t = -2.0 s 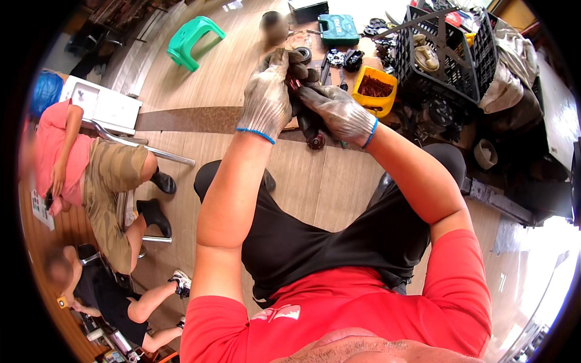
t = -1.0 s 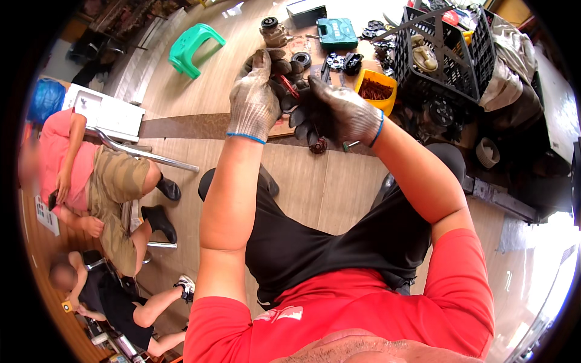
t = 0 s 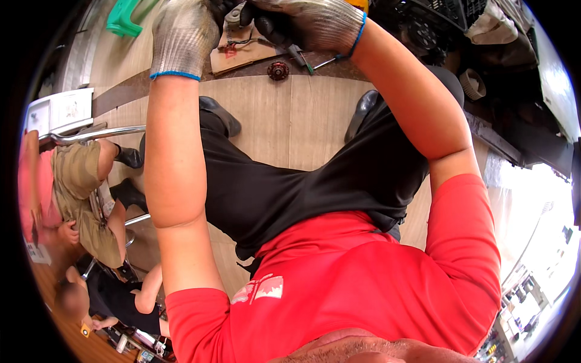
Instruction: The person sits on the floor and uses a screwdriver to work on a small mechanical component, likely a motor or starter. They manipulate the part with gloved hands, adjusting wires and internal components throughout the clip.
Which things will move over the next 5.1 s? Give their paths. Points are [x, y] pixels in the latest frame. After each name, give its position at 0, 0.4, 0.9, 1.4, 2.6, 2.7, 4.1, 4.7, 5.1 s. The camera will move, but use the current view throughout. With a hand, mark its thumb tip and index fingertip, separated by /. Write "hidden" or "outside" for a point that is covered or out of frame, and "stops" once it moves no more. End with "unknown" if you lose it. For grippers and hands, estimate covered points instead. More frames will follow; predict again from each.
left hand: outside [244, 10]/outside [238, 1]/outside outside outside/[280, 7] outside/[281, 5] outside outside outside
right hand: outside/[250, 14] [269, 8]/[260, 9] outside outside outside outside outside [264, 4]/outside [278, 4]/outside

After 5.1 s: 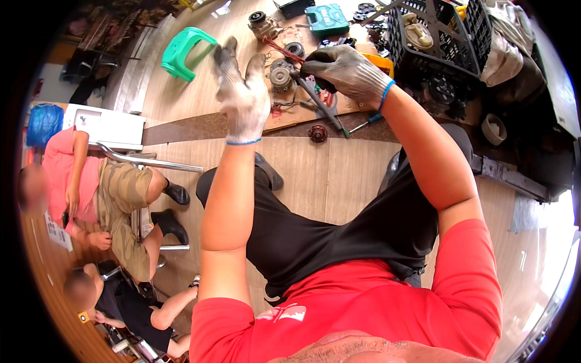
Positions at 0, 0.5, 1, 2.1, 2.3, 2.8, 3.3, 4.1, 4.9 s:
bundle of copper wire: [285, 53] [302, 81] [302, 121] [308, 104] [309, 104] [292, 80] [302, 86] [305, 77] [309, 80]
left hand: [263, 58]/[254, 45] [286, 89]/[294, 80] [297, 124]/[297, 118] [296, 106]/[295, 101] [296, 111]/[294, 106] [284, 86]/[289, 95] [296, 92]/[294, 90] [297, 87]/[294, 81] [302, 86]/[305, 94]
right hand: [313, 81]/[301, 72] [305, 93]/[313, 82] [318, 121]/[325, 118] [328, 96]/[323, 82] [323, 93]/[323, 81] [309, 93]/[311, 85] [309, 99]/[301, 73] [312, 81]/[311, 72] [313, 79]/[312, 70]

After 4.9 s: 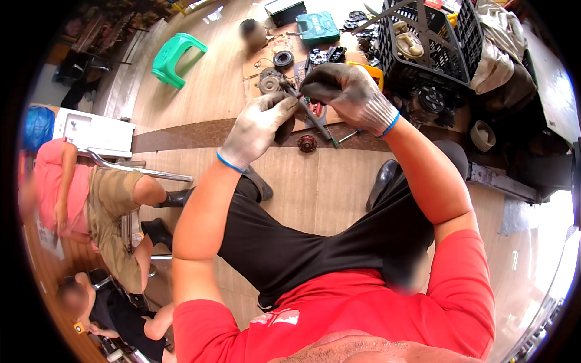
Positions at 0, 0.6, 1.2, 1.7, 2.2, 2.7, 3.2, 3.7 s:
bundle of copper wire: [300, 94] [303, 80] [306, 77] [310, 75] [330, 58] [340, 48] [344, 55] [354, 50]
left hand: [294, 100]/[296, 108] [287, 86]/[298, 101] [294, 90]/[298, 94] [304, 92]/[305, 98] [321, 75]/[329, 92] [335, 67]/[334, 70] [338, 74]/[340, 85] [345, 71]/[345, 86]
right hand: [305, 93]/[303, 84] [307, 81]/[301, 73] [308, 78]/[305, 70] [309, 82]/[305, 74] [335, 51]/[327, 50] [337, 51]/[337, 50] [340, 55]/[337, 53] [350, 52]/[342, 50]

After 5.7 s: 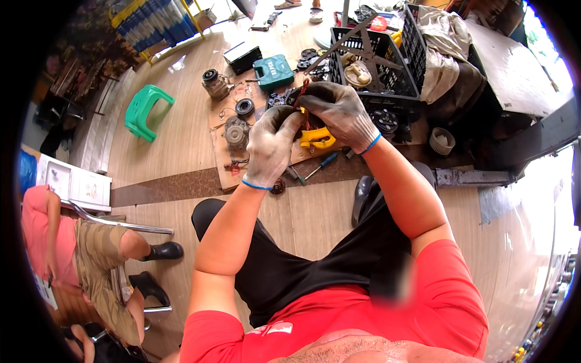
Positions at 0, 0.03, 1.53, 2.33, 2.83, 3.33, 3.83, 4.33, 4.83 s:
bundle of copper wire: [303, 98] [303, 98] [302, 102] [300, 102] [291, 98] [297, 103] stops
left hand: [299, 113]/[300, 115] [298, 114]/[299, 114] [299, 120]/[294, 116] [294, 114]/[299, 123] [284, 113]/[286, 119] [285, 114]/[291, 128] [293, 118]/[294, 121] [292, 115]/[293, 117] [285, 117]/[296, 136]

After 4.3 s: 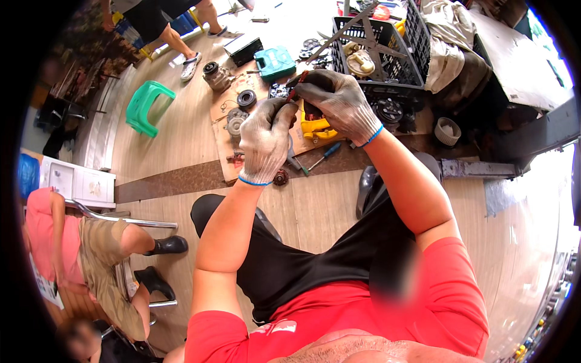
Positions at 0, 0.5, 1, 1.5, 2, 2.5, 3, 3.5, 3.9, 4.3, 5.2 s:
bundle of copper wire: [296, 88] [298, 89] [297, 87] [310, 91] [294, 97] [280, 102] [279, 108] [279, 116] [288, 148] [294, 158] [289, 156]
left hand: [290, 105]/[292, 107] [283, 107]/[295, 127] [295, 111]/[292, 109] [295, 116]/[303, 124] [274, 99]/[284, 112] [279, 123]/[283, 131] [276, 120]/[275, 123] [268, 124]/[262, 122] [269, 151]/[267, 144] [275, 162]/[276, 154] [265, 156]/[266, 153]
right hand: [298, 91]/[294, 88] [297, 97]/[293, 97] [293, 94]/[293, 90] [308, 95]/[303, 92] [295, 111]/[293, 101] [290, 114]/[286, 105] [292, 123]/[282, 96] [298, 120]/[299, 114] [293, 122]/[289, 110] [287, 131]/[289, 120] [288, 138]/[286, 128]

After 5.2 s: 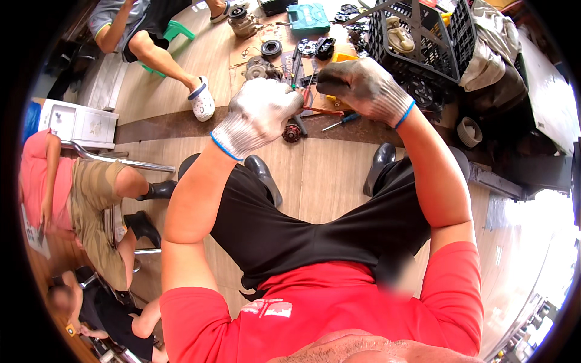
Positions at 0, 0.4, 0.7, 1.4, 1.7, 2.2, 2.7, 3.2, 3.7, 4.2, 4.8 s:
bundle of copper wire: [318, 110] [297, 72] [302, 96] [294, 66] [299, 85] [301, 70] [302, 94] [295, 66] [316, 105] [295, 65] [301, 67]
left hand: [290, 105]/[293, 101] [273, 84]/[277, 75] [278, 102]/[280, 98] [273, 78]/[274, 71] [278, 95]/[277, 92] [277, 82]/[277, 78] [281, 98]/[284, 96] [274, 78]/[273, 73] [287, 106]/[291, 99] [270, 76]/[272, 68] [300, 85]/[305, 85]
right hand: [322, 90]/[321, 79] [311, 98]/[311, 92] [318, 97]/[320, 87] [306, 96]/[309, 92] [314, 93]/[315, 82] [312, 83]/[310, 78] [317, 90]/[316, 79] [310, 85]/[309, 79] [321, 86]/[319, 75] [307, 84]/[309, 81] [312, 91]/[314, 85]

